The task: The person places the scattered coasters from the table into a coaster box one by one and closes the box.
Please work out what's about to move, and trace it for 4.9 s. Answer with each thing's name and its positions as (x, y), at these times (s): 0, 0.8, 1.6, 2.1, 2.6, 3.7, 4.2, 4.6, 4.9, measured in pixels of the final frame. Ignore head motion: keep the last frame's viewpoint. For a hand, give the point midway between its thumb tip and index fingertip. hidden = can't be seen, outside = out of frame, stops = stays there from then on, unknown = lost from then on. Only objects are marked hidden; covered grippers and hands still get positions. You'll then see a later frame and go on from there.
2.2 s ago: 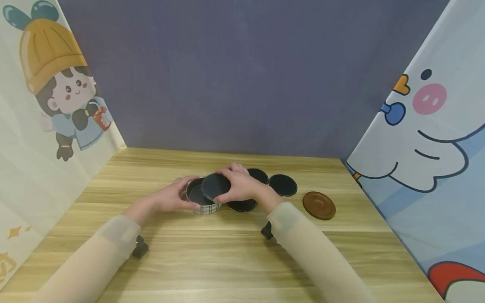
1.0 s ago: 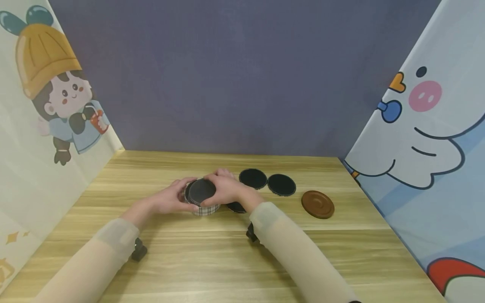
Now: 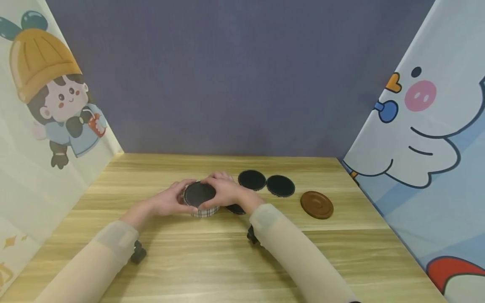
right hand: (200, 195) (223, 187) (267, 183) (279, 182) (279, 183) (277, 191) stops

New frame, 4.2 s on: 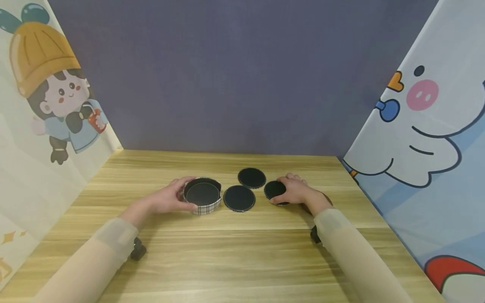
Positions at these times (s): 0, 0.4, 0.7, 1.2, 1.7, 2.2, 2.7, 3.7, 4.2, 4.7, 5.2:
black round coaster: (277, 191) (276, 192) (276, 192) (273, 201) (270, 208) (264, 220) (261, 221) (263, 225) (264, 225) (264, 225) (265, 221)
right hand: (276, 190) (276, 191) (276, 191) (272, 202) (269, 210) (262, 222) (259, 223) (264, 226) (264, 228) (265, 228) (264, 223)

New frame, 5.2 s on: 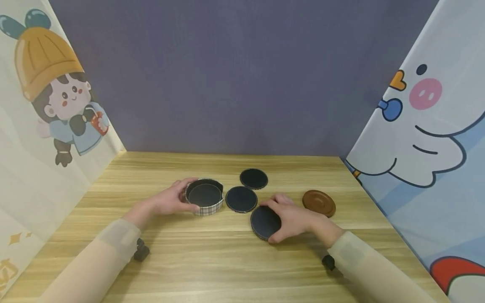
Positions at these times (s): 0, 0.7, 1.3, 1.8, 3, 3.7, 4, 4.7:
black round coaster: (267, 222) (266, 204) (249, 201) (238, 198) (217, 192) (206, 191) (203, 192) (202, 193)
right hand: (266, 224) (265, 205) (249, 202) (238, 198) (217, 191) (206, 192) (202, 193) (201, 194)

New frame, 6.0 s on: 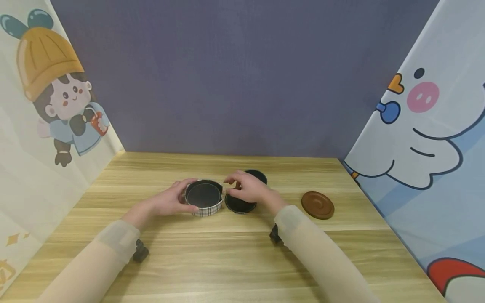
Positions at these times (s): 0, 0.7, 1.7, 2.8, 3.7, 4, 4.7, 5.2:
black round coaster: (256, 176) (251, 179) (258, 181) (270, 196) (272, 207) stops
right hand: (227, 187) (253, 183) (259, 185) (271, 203) (272, 216) (272, 210) stops

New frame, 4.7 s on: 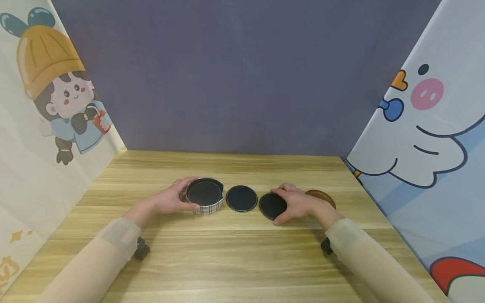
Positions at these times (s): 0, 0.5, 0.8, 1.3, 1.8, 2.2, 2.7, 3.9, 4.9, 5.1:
black round coaster: (274, 206) (273, 207) (274, 208) (273, 208) (271, 208) (265, 210) (256, 207) (228, 190) (204, 192) (202, 192)
right hand: (274, 207) (274, 208) (274, 209) (273, 209) (269, 210) (263, 211) (254, 208) (225, 192) (203, 193) (202, 193)

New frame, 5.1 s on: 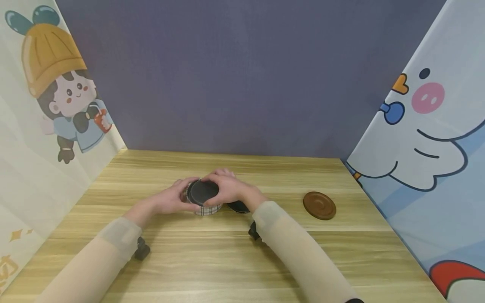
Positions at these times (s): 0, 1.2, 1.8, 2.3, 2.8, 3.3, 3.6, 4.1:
right hand: (203, 193) (209, 193) (216, 191) (240, 187) (259, 190) (250, 196) (241, 198) (240, 201)

